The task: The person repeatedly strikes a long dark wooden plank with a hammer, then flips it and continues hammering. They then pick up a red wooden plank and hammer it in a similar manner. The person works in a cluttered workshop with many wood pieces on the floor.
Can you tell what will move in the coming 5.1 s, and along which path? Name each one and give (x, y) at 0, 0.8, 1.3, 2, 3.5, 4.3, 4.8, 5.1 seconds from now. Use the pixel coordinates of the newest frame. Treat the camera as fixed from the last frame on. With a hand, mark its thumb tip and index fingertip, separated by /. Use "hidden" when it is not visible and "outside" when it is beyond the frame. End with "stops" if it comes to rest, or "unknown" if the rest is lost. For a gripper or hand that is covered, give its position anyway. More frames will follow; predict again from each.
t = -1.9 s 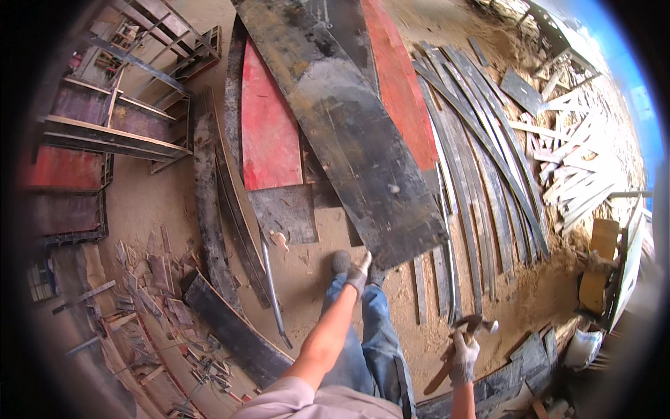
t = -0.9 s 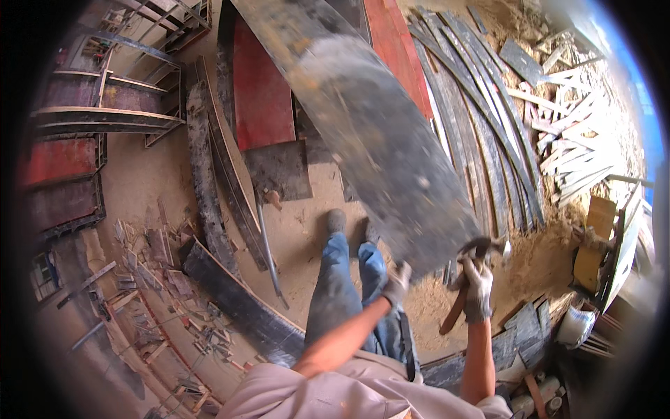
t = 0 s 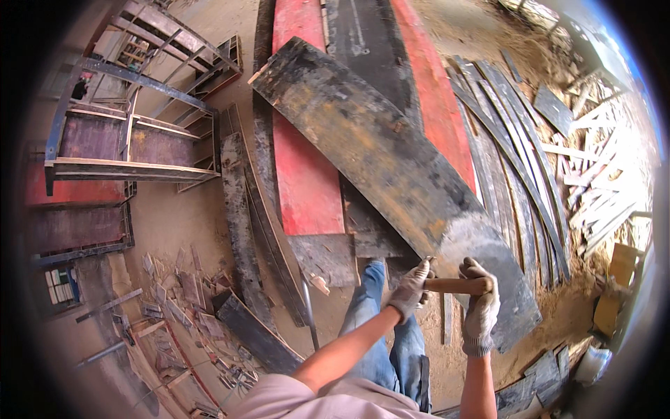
claw hammer with wooden handle: (445, 285) (398, 138) (401, 137) (391, 114) hidden (456, 402) (427, 341) (440, 305)
dark plank with yellow and grey stains: (403, 178) (361, 122) (361, 120) (364, 121) (505, 391) (489, 402) stops
left hand: (423, 261)/(432, 277) (366, 135)/(347, 119) (368, 136)/(349, 119) (368, 137)/(351, 120) (432, 229)/(428, 218) (463, 386)/(462, 382) (435, 326)/(440, 319) (352, 230)/(357, 240)
right hand: (493, 294)/(468, 275) (400, 83)/(402, 101) (415, 105)/(411, 121) (394, 117)/(399, 125) (479, 382)/(475, 380) outside/(498, 411) (438, 357)/(447, 336) (428, 314)/(431, 319)

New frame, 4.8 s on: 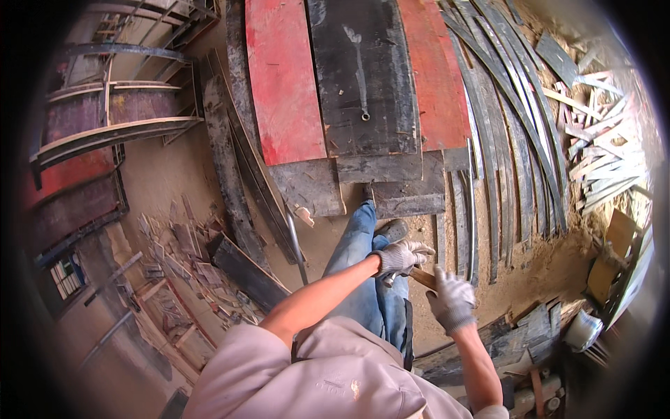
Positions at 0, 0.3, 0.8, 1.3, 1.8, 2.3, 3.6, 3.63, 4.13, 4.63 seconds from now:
claw hammer with wooden handle: (419, 275) (433, 237) (453, 246) (460, 263) (445, 282) (418, 256) (456, 283) (458, 291) (433, 273) (428, 273)
long black plank with white streaks: (359, 58) (359, 58) (350, 8) (384, 23) (420, 150) (425, 139) (446, 130) stops
left hand: (427, 259)/(433, 253) (338, 157)/(344, 168) (322, 147)/(330, 158) (385, 190)/(390, 196) (399, 228)/(405, 235) (408, 218)/(403, 238) (427, 211)/(429, 223) (427, 212)/(428, 223) (418, 214)/(422, 227) (417, 216)/(422, 231)
right hand: (431, 294)/(440, 272) (420, 245)/(423, 251) (437, 256)/(439, 261) (443, 268)/(444, 268) (449, 278)/(431, 282) (423, 252)/(408, 250) (446, 283)/(443, 279) (447, 287)/(443, 281) (422, 276)/(426, 276) (416, 282)/(427, 276)

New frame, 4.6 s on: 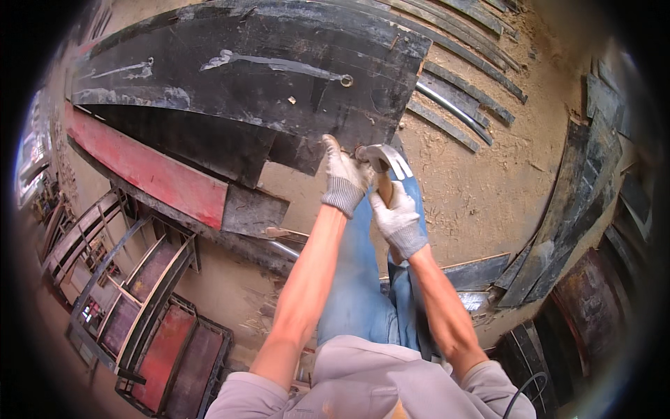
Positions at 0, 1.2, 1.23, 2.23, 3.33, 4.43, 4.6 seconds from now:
claw hammer with wooden handle: (384, 178) (338, 159) (335, 161) (383, 181) (350, 193) (397, 213) (371, 210)
long black plank with white streaks: (220, 68) (256, 81) (256, 81) (186, 76) (257, 81) (258, 91) (250, 96)
left hand: (323, 138)/(359, 139) (328, 173)/(358, 155) (329, 175)/(358, 157) (327, 164)/(349, 148) (326, 190)/(355, 172) (318, 206)/(345, 177) (317, 212)/(346, 181)
right hand: (378, 203)/(389, 182) (359, 179)/(371, 164) (358, 182)/(366, 165) (388, 199)/(394, 189) (359, 224)/(369, 198) (402, 225)/(395, 209) (394, 230)/(390, 216)

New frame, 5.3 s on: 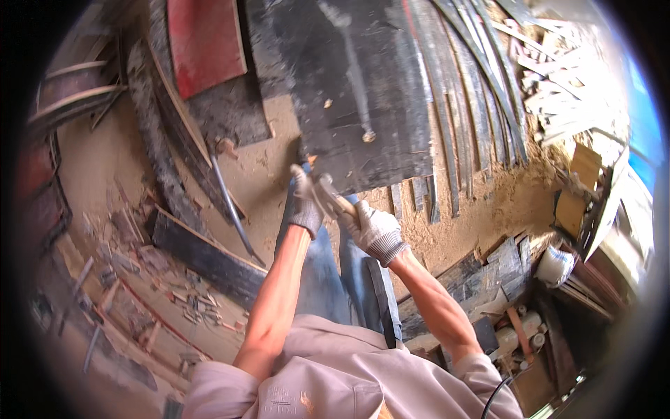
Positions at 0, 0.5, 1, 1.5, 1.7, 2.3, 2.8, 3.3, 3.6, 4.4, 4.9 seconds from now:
claw hammer with wooden handle: (337, 203) (432, 169) (393, 154) (372, 160) (373, 159) (366, 163) (314, 161) (337, 171) (364, 175) (344, 175) (339, 184)
long black plank with white streaks: (340, 47) (303, 39) outside outside outside (266, 50) (277, 69) (282, 71) (282, 68) (270, 52) (264, 51)
left hand: (289, 167)/(319, 171) (264, 165)/(276, 168) (259, 173)/(271, 166) (261, 201)/(252, 196) (259, 206)/(251, 201) (289, 187)/(320, 173) (304, 177)/(317, 166) (305, 179)/(320, 167) (305, 178)/(318, 174) (300, 173)/(310, 168) (306, 173)/(313, 170)
right hand: (346, 221)/(359, 217) (422, 183)/(427, 186) (381, 157)/(378, 160) (350, 172)/(357, 168) (352, 170)/(357, 169) (352, 179)/(360, 179) (332, 176)/(346, 169) (362, 186)/(368, 178) (376, 184)/(380, 174) (367, 213)/(386, 201) (360, 218)/(384, 207)

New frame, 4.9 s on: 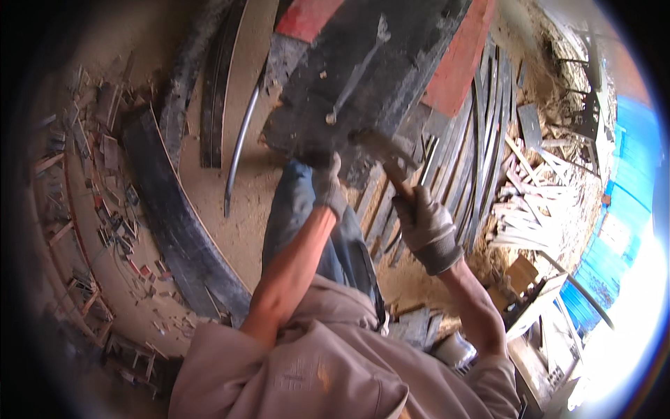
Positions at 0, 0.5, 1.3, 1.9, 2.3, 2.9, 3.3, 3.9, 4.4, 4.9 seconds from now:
claw hammer with wooden handle: (393, 170) (394, 190) (410, 208) (480, 224) (558, 173) (593, 196) (559, 225) (572, 182) (517, 147) (516, 133)
long black plank with white streaks: (372, 52) (379, 52) (387, 43) (492, 19) hidden hidden hidden hidden hidden hidden
left hand: (332, 155)/(335, 157) (337, 157)/(337, 161) (340, 164)/(341, 181) (353, 143)/(380, 164) unknown
right hand: (397, 198)/(410, 201) (404, 213)/(417, 211) (414, 227)/(424, 227) (452, 247)/(450, 236) (540, 199)/(526, 192) (573, 218)/(559, 209) (531, 257)/(524, 232) (548, 203)/(529, 200) (502, 144)/(500, 144) (498, 137)/(490, 143)

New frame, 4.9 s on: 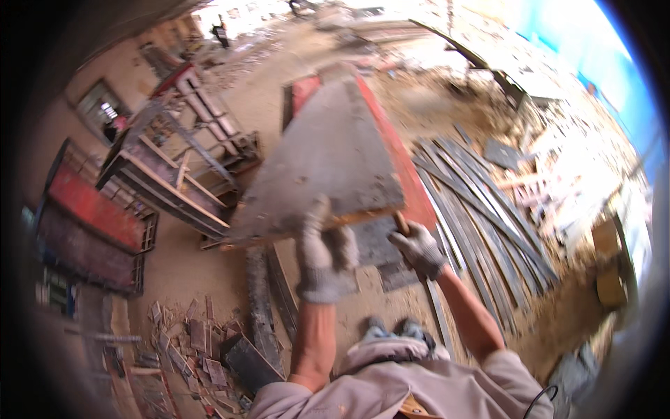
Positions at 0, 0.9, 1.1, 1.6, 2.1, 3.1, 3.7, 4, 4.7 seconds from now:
claw hammer with wooden handle: (401, 223) (432, 229) (434, 204) (327, 218) (349, 236) (348, 221) (355, 213) (355, 217) (371, 234)
long black plank with white streaks: (327, 152) (324, 162) (315, 190) (313, 216) (321, 225) stops
left hand: (313, 195)/(334, 239) (298, 270)/(315, 282) (307, 322)/(313, 319) (302, 339)/(318, 334) (309, 338)/(324, 347) (313, 337)/(328, 344) (322, 343)/(336, 346) stops
right hand: (392, 236)/(398, 239) (425, 245)/(436, 253) (421, 231)/(424, 228) (331, 225)/(346, 232) (356, 247)/(367, 245) (358, 234)/(363, 224) (362, 231)/(370, 224) (364, 232)/(374, 227) (375, 249)/(382, 242)

